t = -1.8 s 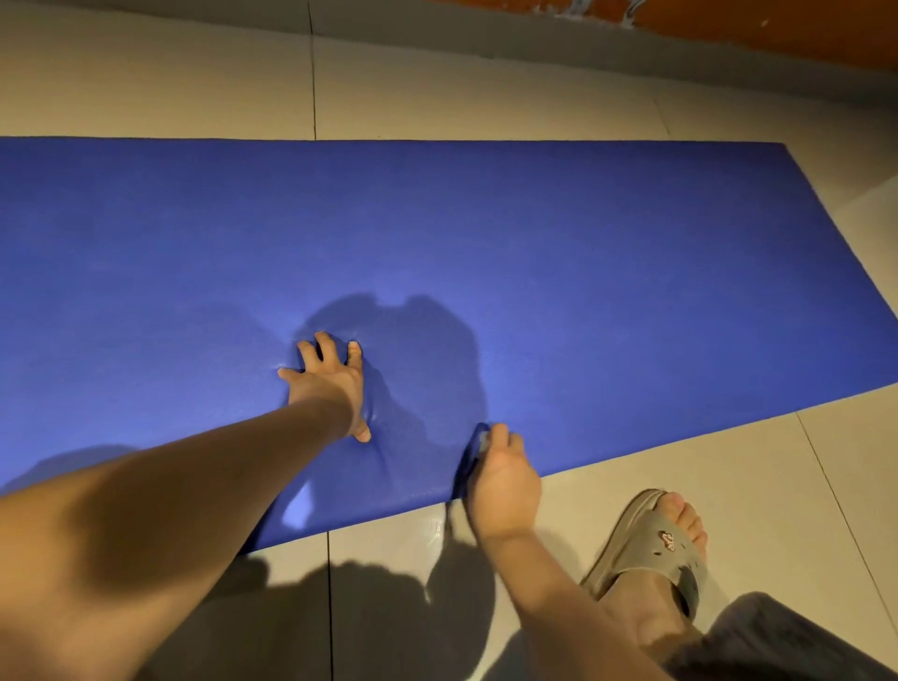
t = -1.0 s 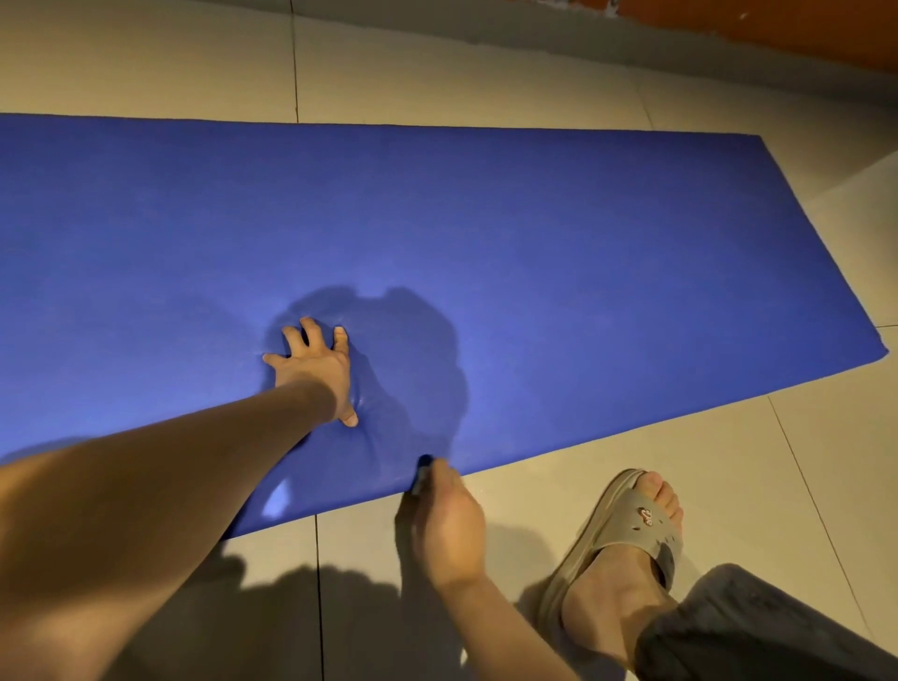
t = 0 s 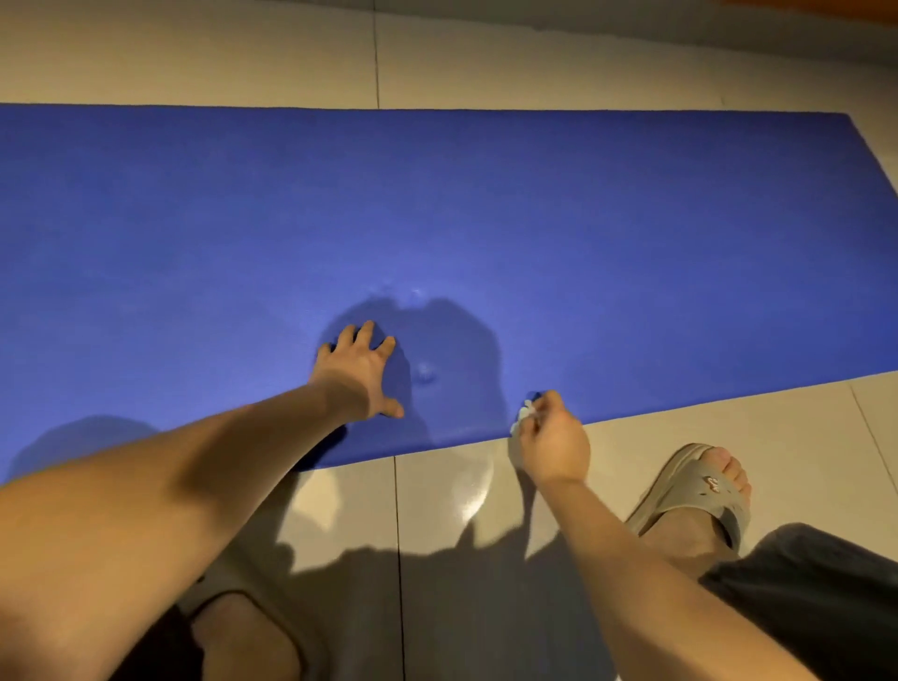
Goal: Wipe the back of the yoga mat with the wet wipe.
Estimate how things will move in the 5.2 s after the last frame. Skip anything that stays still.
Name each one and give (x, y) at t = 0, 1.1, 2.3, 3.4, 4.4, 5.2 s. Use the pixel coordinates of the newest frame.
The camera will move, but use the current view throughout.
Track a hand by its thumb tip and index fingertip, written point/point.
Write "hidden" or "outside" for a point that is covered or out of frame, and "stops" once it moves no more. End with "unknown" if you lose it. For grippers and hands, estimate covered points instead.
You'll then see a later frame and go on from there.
crumpled white wet wipe: (525, 413) (365, 437) (473, 386) (454, 345) (384, 320) (392, 315)
left hand: (403, 408)/(387, 329) (351, 449)/(315, 340) stops
right hand: (530, 417)/(533, 406) (367, 446)/(371, 442) (482, 391)/(485, 389) (471, 375)/(461, 353) (349, 362)/(384, 323) (410, 357)/(402, 309)

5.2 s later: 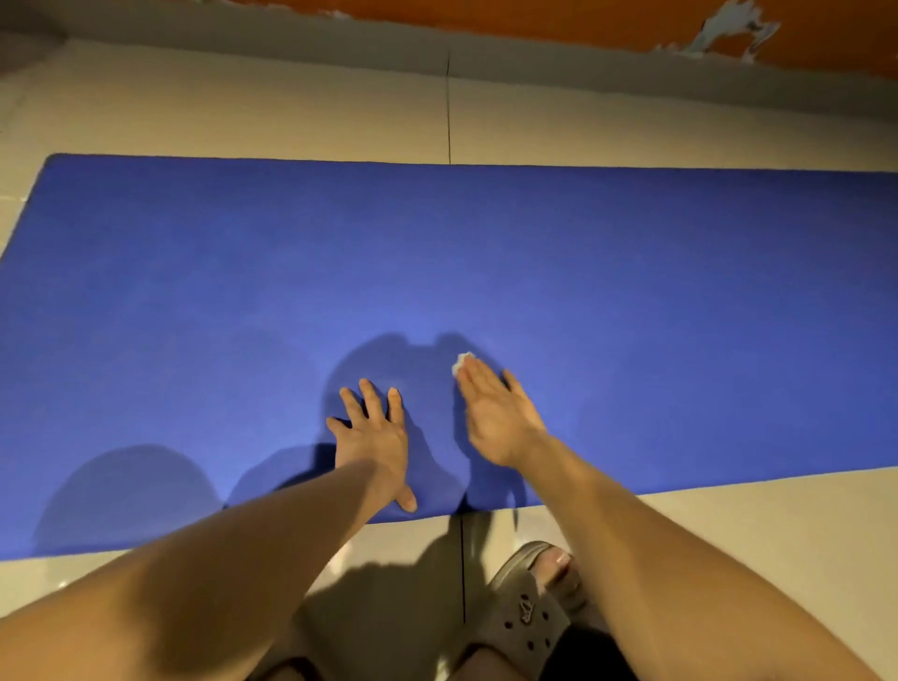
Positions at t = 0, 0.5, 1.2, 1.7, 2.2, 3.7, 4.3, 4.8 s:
crumpled white wet wipe: (462, 364) (511, 348) (449, 329) (505, 320) (505, 336) (430, 339) (442, 334) (338, 340)
left hand: (415, 502)/(388, 385) (416, 503)/(388, 385) (302, 456)/(291, 336) (299, 455)/(291, 336) (300, 455)/(293, 333) (236, 385)/(292, 290) (243, 381)/(294, 288) (242, 382)/(293, 288)
right hand: (478, 407)/(472, 358) (484, 395)/(503, 356) (403, 366)/(449, 335) (458, 344)/(510, 328) (476, 366)/(505, 343) (432, 346)/(440, 350) (449, 337)/(453, 339) (341, 352)/(342, 343)

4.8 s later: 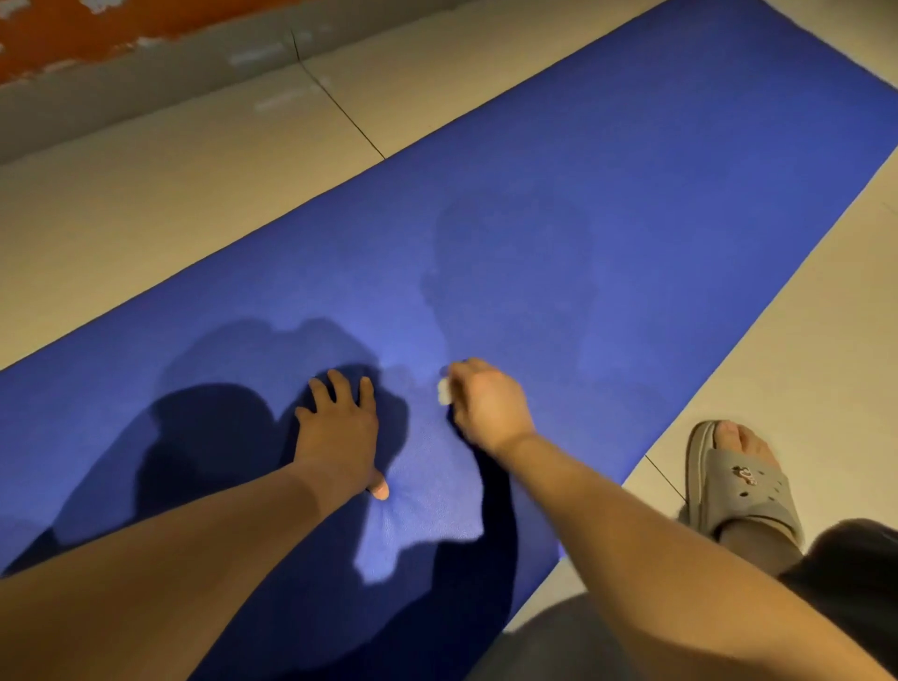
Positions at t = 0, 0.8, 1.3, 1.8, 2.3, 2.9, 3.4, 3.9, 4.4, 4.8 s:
crumpled white wet wipe: (445, 390) (527, 359) (447, 424) (523, 389) (584, 364) (577, 387) (511, 446) (487, 474) (529, 424) (579, 406)
left hand: (392, 491)/(362, 372) (392, 492)/(364, 373) (394, 492)/(363, 371) (392, 492)/(363, 371) (392, 493)/(364, 372) (392, 494)/(363, 372) (392, 493)/(360, 381) (444, 569)/(416, 435) stops
right hand: (460, 398)/(448, 390) (541, 371)/(536, 354) (454, 434)/(454, 424) (530, 406)/(531, 395) (591, 378)/(593, 373) (586, 395)/(581, 388) (517, 467)/(509, 451) (502, 481)/(495, 472) (542, 437)/(537, 429) (592, 420)/(586, 405)

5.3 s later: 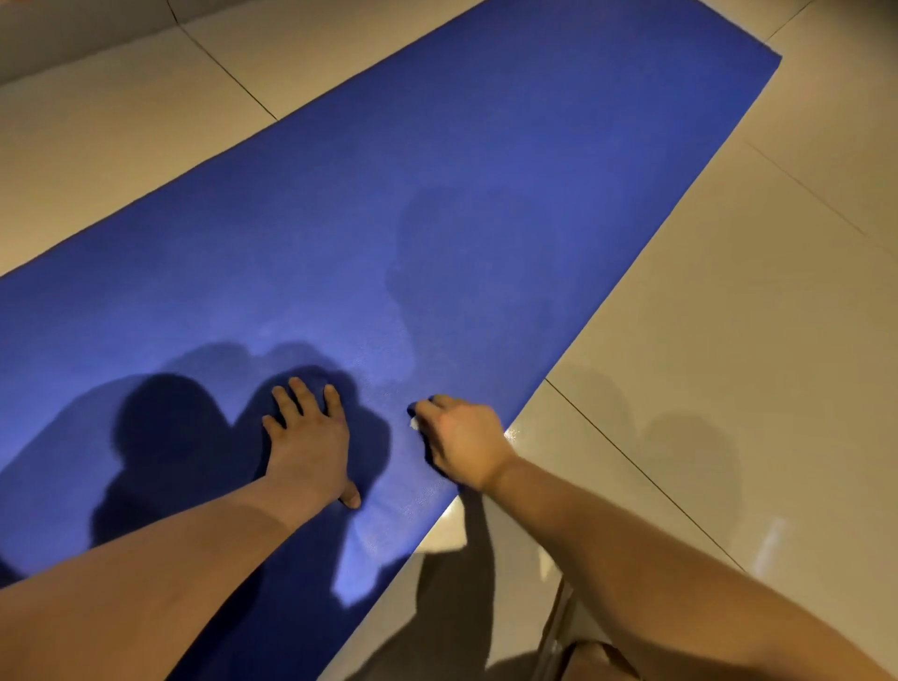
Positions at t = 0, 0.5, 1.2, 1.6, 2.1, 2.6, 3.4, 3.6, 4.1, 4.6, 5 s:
crumpled white wet wipe: (417, 421) (458, 386) (486, 382) (412, 446) (449, 405) (516, 366) (560, 321) (525, 379) (531, 358) (516, 362) (404, 488)
right hand: (432, 433)/(418, 412) (465, 397)/(461, 392) (495, 367)/(497, 374) (426, 461)/(415, 448) (461, 421)/(455, 411) (525, 383)/(522, 370) (570, 338)/(569, 322) (527, 398)/(522, 380) (537, 363)/(537, 365) (530, 371)/(527, 369) (415, 505)/(409, 486)

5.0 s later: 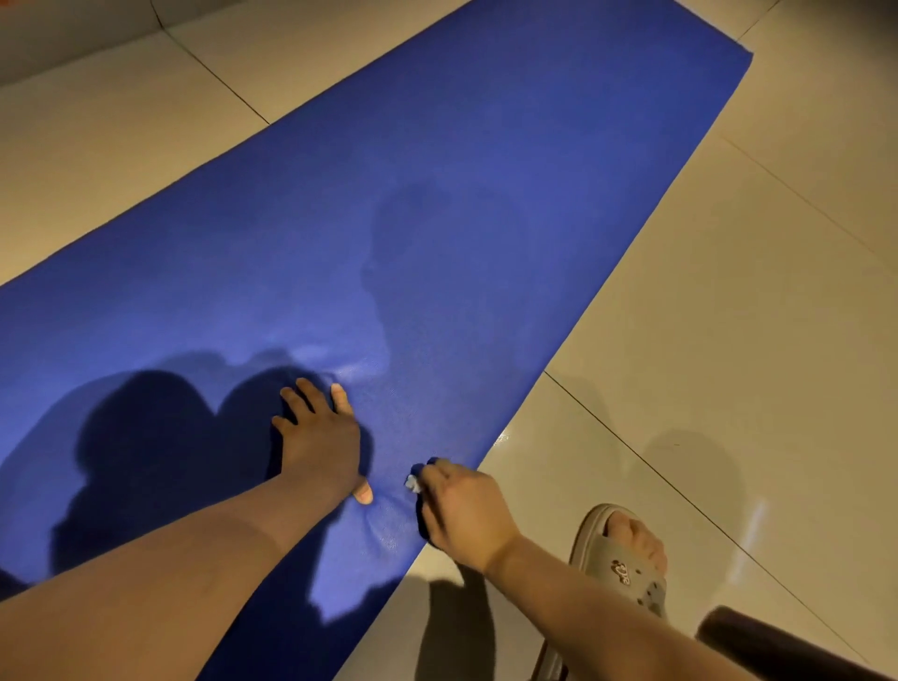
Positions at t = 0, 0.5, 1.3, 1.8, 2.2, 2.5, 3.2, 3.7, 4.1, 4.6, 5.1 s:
crumpled white wet wipe: (414, 482) (436, 450) (429, 503) (434, 463) (446, 447) (389, 500) (356, 487) (369, 448) (446, 357) (364, 421) (295, 450)
left hand: (378, 492)/(328, 377) (376, 492)/(333, 380) (292, 567)/(326, 429) (298, 560)/(325, 430) (298, 560)/(326, 430) (302, 558)/(326, 430) (304, 558)/(325, 428) (298, 556)/(324, 428) (302, 554)/(326, 427) (277, 493)/(273, 389) (259, 493)/(214, 375)
right hand: (426, 497)/(418, 479) (442, 467)/(441, 461) (431, 522)/(430, 500) (443, 479)/(444, 472) (450, 454)/(452, 440) (395, 515)/(395, 497) (366, 507)/(358, 480) (374, 462)/(374, 455) (459, 368)/(458, 371) (374, 434)/(374, 430) (307, 471)/(304, 456)

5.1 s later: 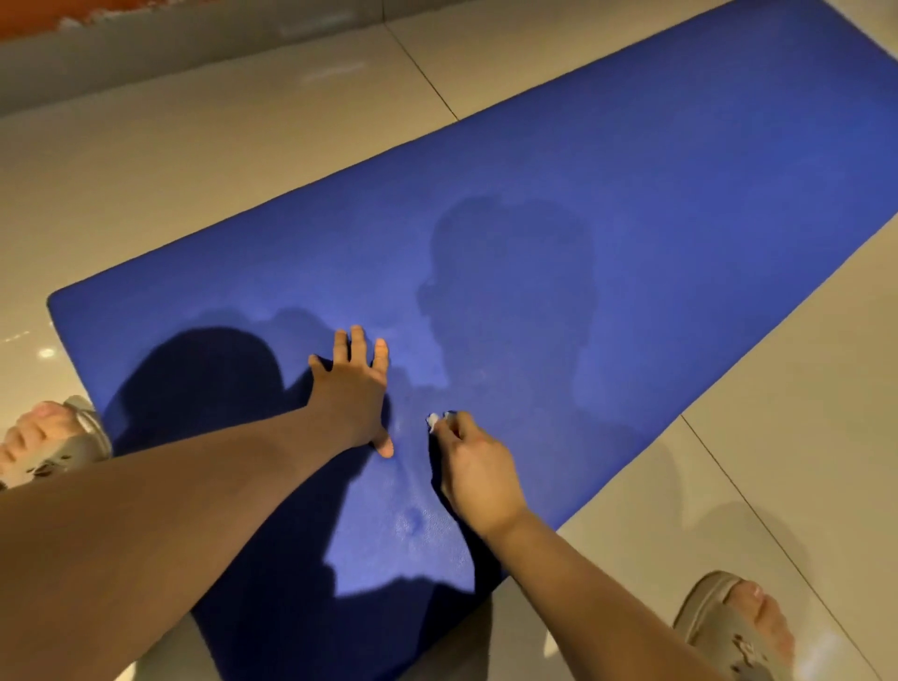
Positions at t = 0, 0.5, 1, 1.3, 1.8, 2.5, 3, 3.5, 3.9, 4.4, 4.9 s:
crumpled white wet wipe: (436, 421) (433, 404) (467, 348) (466, 331) (432, 329) (419, 345) (434, 347) (321, 419) (427, 344) (382, 391) (326, 482)
left hand: (394, 451)/(378, 334) (393, 453)/(378, 338) (395, 450)/(377, 336) (395, 449)/(377, 337) (394, 447)/(377, 335) (396, 446)/(376, 337) (419, 342)/(425, 339) (306, 408)/(311, 418) (407, 334)/(408, 345) (367, 378)/(374, 389) (313, 463)/(314, 479)
right hand: (444, 444)/(441, 429) (445, 427)/(437, 422) (476, 371)/(469, 361) (478, 347)/(473, 336) (447, 340)/(437, 331) (481, 364)/(467, 355) (439, 532)/(512, 447) (433, 529)/(510, 441) stops

